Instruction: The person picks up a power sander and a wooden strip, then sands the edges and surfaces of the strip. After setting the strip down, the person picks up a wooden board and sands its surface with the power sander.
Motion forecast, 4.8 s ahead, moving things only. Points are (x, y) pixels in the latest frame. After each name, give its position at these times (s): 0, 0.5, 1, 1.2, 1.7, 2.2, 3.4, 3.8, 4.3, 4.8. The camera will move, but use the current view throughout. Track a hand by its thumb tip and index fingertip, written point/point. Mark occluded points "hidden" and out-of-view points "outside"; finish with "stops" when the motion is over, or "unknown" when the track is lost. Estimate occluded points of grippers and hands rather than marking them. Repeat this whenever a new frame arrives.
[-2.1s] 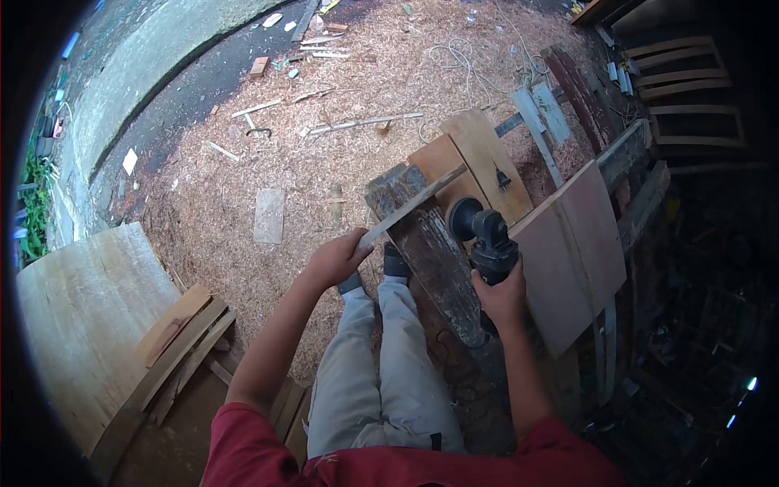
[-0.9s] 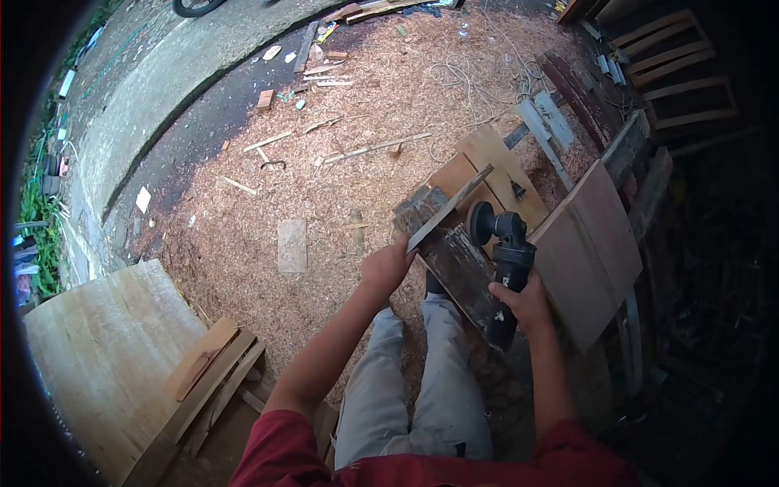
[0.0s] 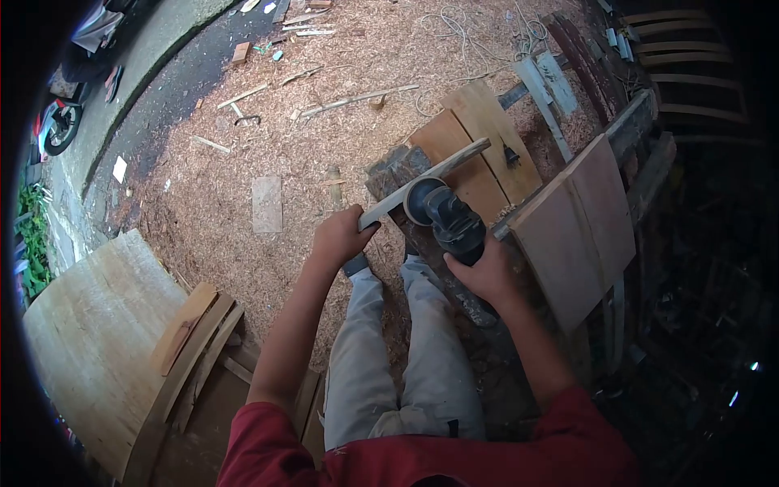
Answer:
black power sander: (453, 220) (432, 218) (480, 201) (472, 205) (459, 212) (426, 243) (429, 236) (524, 206) (471, 205) (423, 219)
narrow pale wooden strip: (417, 184) (405, 203) (395, 208) (393, 209) (393, 216) (403, 208) (381, 228) (377, 225) (415, 188) (427, 184)
left hand: (377, 228)/(358, 222) (359, 239)/(342, 237) (338, 254)/(324, 252) (338, 253)/(324, 253) (346, 256)/(329, 259) (351, 252)/(336, 255) (337, 266)/(321, 268) (341, 272)/(332, 276) (365, 222)/(364, 234) (372, 233)/(364, 223)
right hand: (449, 257)/(466, 231) (435, 252)/(449, 228) (477, 234)/(488, 216) (471, 238)/(483, 220) (459, 246)/(472, 225) (435, 274)/(448, 245) (437, 266)/(451, 242) (503, 235)/(512, 223) (468, 238)/(483, 215) (431, 251)/(444, 223)

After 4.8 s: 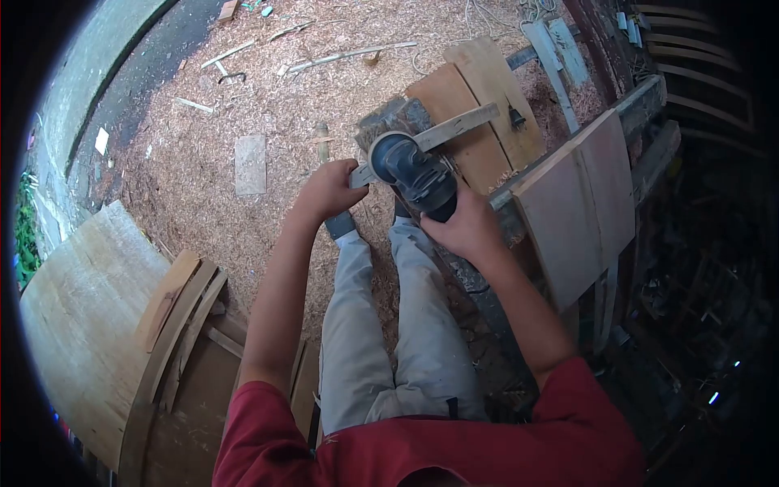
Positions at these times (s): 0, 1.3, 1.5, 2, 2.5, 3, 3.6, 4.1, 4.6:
black power sander: (420, 178) (477, 169) (454, 173) (410, 198) (452, 188) (464, 185) (476, 227) (464, 208) (415, 222)
narrow pale wooden strip: (425, 140) (368, 179) (363, 184) (366, 189) (362, 192) (362, 192) (361, 165) (398, 159) (397, 163)
left hand: (361, 192)/(353, 181) (304, 230)/(302, 220) (303, 229)/(301, 219) (312, 234)/(306, 227) (307, 243)/(304, 231) (306, 244)/(306, 232) (325, 225)/(311, 209) (367, 220)/(352, 216) (362, 222)/(348, 223)
right hand: (428, 214)/(443, 184) (470, 202)/(485, 188) (452, 209)/(469, 185) (410, 232)/(432, 205) (450, 225)/(467, 201) (458, 223)/(475, 202) (466, 256)/(480, 236) (463, 243)/(479, 213) (429, 254)/(442, 223)

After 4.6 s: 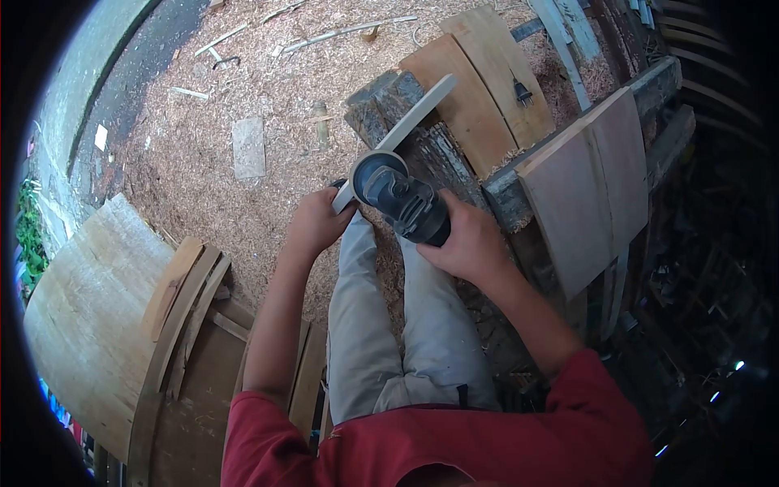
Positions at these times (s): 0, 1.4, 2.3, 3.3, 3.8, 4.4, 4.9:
black power sander: (408, 206) (433, 188) (493, 153) (415, 180) (487, 131) (388, 199) (493, 126)
narrow pale wooden strip: (391, 141) (359, 177) (353, 162) (382, 140) (375, 147) stops
left hand: (354, 205)/(339, 207) (316, 232)/(309, 231) (318, 218)/(311, 212) (340, 205)/(341, 189) (329, 208)/(332, 195) (329, 210)/(325, 208) (322, 212)/(319, 210)
right hand: (423, 241)/(437, 207) (439, 230)/(454, 196) (477, 191)/(489, 172) (426, 215)/(446, 184) (482, 172)/(497, 150) (404, 232)/(420, 199) (484, 169)/(499, 147)

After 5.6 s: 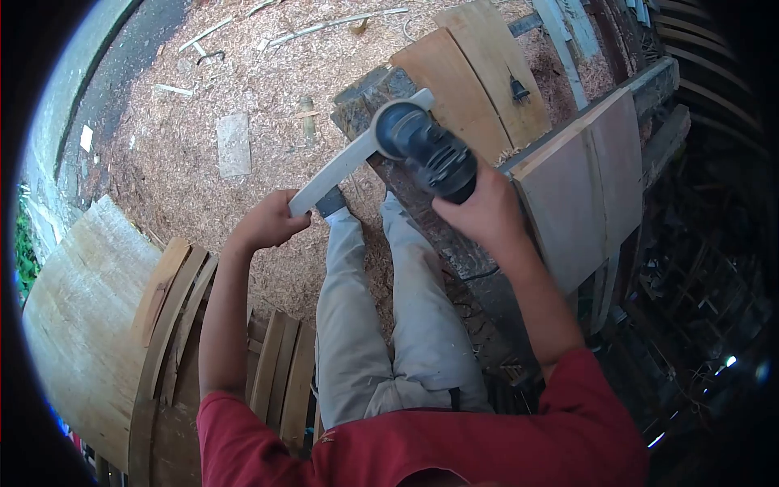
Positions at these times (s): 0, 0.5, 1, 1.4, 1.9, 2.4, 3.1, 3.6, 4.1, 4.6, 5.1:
black power sander: (435, 156) (509, 144) (497, 156) (529, 156) (538, 146) (569, 130) (544, 105) (516, 101) (508, 100) stops
narrow pale wooden strip: (359, 150) (362, 144) (364, 147) (360, 141) (392, 108) (396, 101) (359, 123) (334, 148) stops
left hand: (306, 218)/(303, 217) (315, 203)/(303, 189) (354, 175)/(323, 133) (358, 161)/(359, 123) (394, 115)/(398, 80) (413, 91)/(401, 67) (373, 73)/(351, 48) (380, 70)/(359, 55) stops
right hand: (440, 196)/(457, 164) (495, 179)/(507, 164) (489, 193)/(500, 173) (521, 187)/(526, 170) (533, 177)/(532, 164) (559, 144)/(555, 133) (532, 113)/(524, 117) (499, 106)/(502, 113) stops

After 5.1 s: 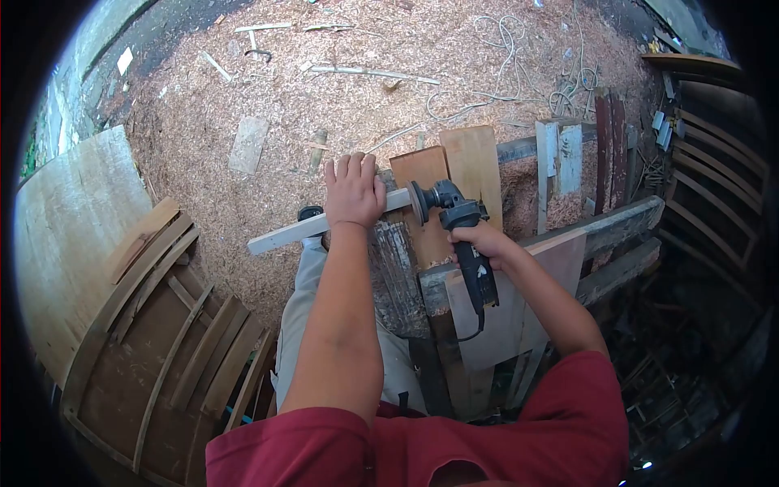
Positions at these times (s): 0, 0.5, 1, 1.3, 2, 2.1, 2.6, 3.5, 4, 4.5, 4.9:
black power sander: (463, 228) (461, 227) (462, 226) (462, 227) (491, 273) (488, 296) (453, 380) outside outside outside outside
narrow pale wooden strip: (325, 222) (324, 223) (324, 222) (324, 222) (326, 226) (326, 229) (334, 207) outside (358, 484) (373, 472) (404, 476)
left hand: (375, 178)/(371, 157) (374, 179)/(369, 157) (375, 180)/(370, 160) (377, 179)/(371, 162) (387, 181)/(375, 175) (396, 192)/(379, 181) (371, 264)/(382, 247) outside outside/(391, 483) (382, 481)/(387, 467) (405, 479)/(411, 474)
right hand: (449, 237)/(451, 238) (448, 236)/(449, 238) (448, 235)/(449, 237) (449, 236)/(449, 237) (476, 278)/(472, 277) (473, 300)/(469, 298) (443, 379)/(438, 374) outside outside outside outside

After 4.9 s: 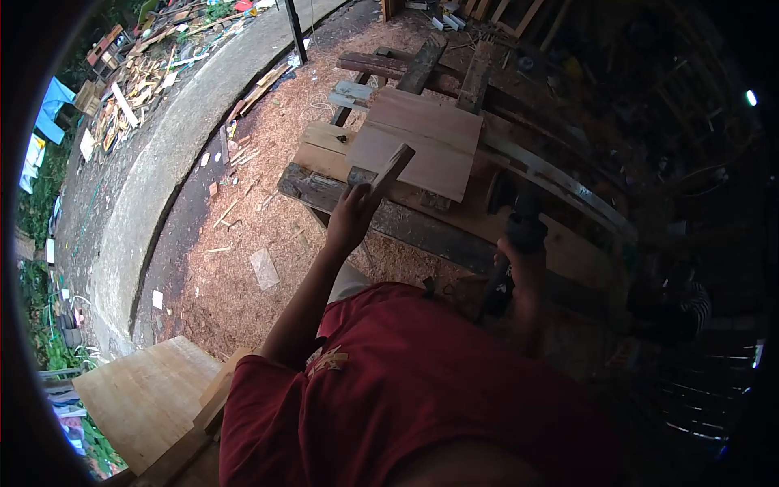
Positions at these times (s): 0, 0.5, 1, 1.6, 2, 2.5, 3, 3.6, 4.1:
black power sander: (521, 234) (519, 248) (496, 210) (487, 178) (479, 181) (488, 179) (472, 182) (465, 182) (497, 184)
narrow pale wooden strip: (371, 198) (422, 166) (444, 168) (436, 166) (435, 165) (436, 164) (437, 164) (440, 163) hidden
left hand: (375, 199)/(370, 189) (438, 170)/(440, 165) (449, 174)/(452, 158) (441, 171)/(437, 144) (442, 175)/(434, 145) (442, 176)/(434, 142) stops
right hand: (501, 239)/(507, 235) (501, 253)/(514, 253) (481, 216)/(501, 219) (481, 187)/(498, 185) (473, 190)/(489, 187) (481, 189)/(497, 186) (468, 192)/(485, 189) (461, 193)/(478, 190) (489, 194)/(504, 192)

